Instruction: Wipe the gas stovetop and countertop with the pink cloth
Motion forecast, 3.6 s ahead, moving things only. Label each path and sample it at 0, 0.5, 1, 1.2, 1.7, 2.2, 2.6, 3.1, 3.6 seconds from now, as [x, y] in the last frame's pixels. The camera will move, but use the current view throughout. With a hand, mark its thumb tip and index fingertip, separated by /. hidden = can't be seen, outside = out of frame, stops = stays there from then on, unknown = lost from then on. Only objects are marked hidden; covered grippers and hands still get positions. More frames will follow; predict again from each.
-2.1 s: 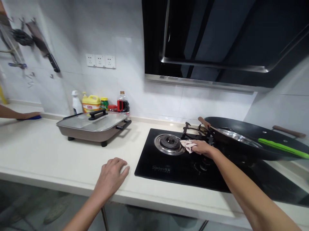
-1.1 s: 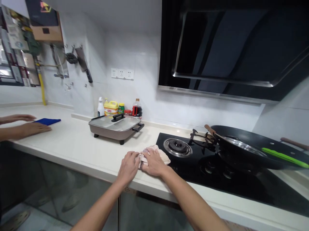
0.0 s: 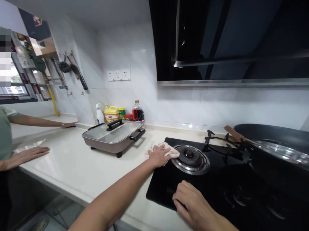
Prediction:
pink cloth with purple lettering: [164, 151] [168, 139] [154, 143] [153, 155] [150, 159] [146, 143] [143, 172] [104, 168] [68, 172]
left hand: [172, 157]/[171, 149] [176, 140]/[174, 137] [161, 144]/[159, 141] [155, 160]/[157, 155] [154, 165]/[154, 158] [151, 144]/[147, 140] [146, 181]/[146, 170] [110, 171]/[111, 164] [82, 166]/[79, 166]

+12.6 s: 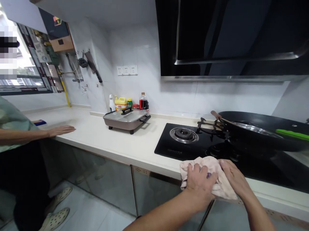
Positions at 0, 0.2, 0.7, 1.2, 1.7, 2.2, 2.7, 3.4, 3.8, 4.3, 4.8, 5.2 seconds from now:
pink cloth with purple lettering: [209, 176] [202, 176] [140, 159] [160, 166] [181, 170] [178, 171] [152, 166] [250, 193] [209, 182] [177, 172] [290, 202] outside
left hand: [219, 191]/[214, 176] [205, 185]/[204, 175] [136, 165]/[141, 155] [158, 172]/[163, 162] [190, 184]/[194, 173] [147, 147]/[148, 147] unknown
right hand: [220, 163]/[214, 164] [221, 162]/[213, 163] [215, 165]/[212, 164] [217, 162]/[211, 163] [192, 170]/[189, 163] [182, 185]/[181, 165] [152, 164]/[149, 156] [255, 201]/[252, 184] [205, 189]/[203, 170] [179, 175]/[176, 162] [292, 213]/[286, 185] outside

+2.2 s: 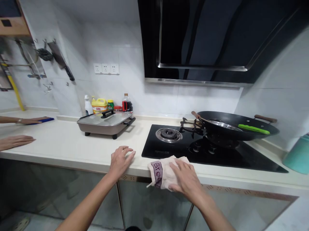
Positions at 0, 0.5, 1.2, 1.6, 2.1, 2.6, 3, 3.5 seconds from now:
pink cloth with purple lettering: [167, 173] [140, 172] [226, 181] [194, 178] [166, 173] [251, 181] [273, 183] [222, 181]
right hand: [171, 185]/[169, 166] [140, 170]/[136, 161] [230, 186]/[226, 173] [191, 185]/[189, 167] [168, 176]/[164, 164] [252, 190]/[247, 168] [280, 190]/[272, 171] [234, 183]/[220, 169]

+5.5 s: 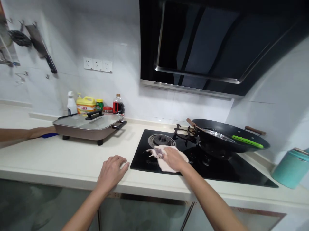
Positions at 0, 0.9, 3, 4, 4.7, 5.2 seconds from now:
pink cloth with purple lettering: [168, 158] [141, 156] [197, 152] [177, 168] [193, 163] [197, 185]
right hand: [164, 155]/[162, 153] [135, 154]/[137, 151] [192, 151]/[194, 150] [171, 178]/[170, 168] [189, 159]/[186, 150] [200, 187]/[195, 180]

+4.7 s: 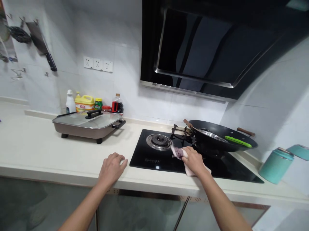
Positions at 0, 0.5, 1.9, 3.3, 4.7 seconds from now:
pink cloth with purple lettering: [188, 161] [192, 181] [202, 176] [228, 179] [205, 187]
right hand: [185, 157]/[183, 149] [195, 183]/[190, 176] [192, 167]/[192, 163] [220, 166]/[221, 158] [200, 178]/[200, 179]

